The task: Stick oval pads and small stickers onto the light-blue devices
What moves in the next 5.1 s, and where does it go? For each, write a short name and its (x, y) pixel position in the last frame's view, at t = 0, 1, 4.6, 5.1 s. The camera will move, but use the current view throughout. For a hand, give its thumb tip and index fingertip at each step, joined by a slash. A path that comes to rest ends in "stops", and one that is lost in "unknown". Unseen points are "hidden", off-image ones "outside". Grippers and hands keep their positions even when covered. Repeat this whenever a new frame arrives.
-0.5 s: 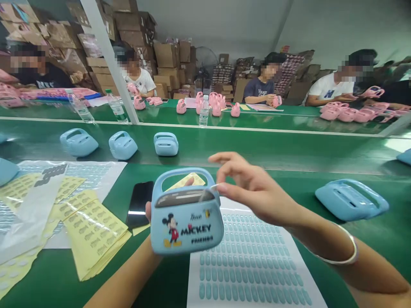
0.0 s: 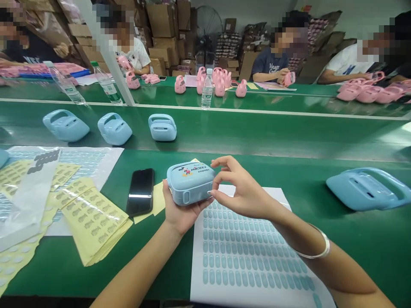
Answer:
light-blue Mickey Mouse speaker with handle: (190, 182) (155, 169) (208, 209) (192, 198)
left hand: (166, 178)/(194, 172) (126, 170)/(160, 155) unknown
right hand: (212, 192)/(215, 194) (191, 180)/(194, 181) (235, 240)/(224, 211) (319, 293)/(309, 274)

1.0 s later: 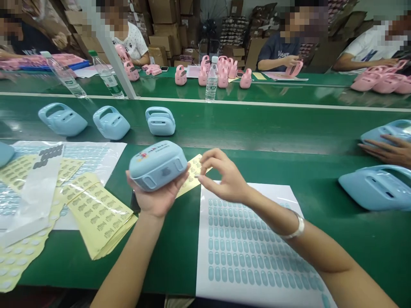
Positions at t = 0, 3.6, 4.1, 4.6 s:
light-blue Mickey Mouse speaker with handle: (159, 166) (215, 208) (197, 195) hidden
right hand: (197, 178)/(200, 180) (244, 242)/(230, 209) (327, 294)/(318, 274) (335, 268)/(328, 263)

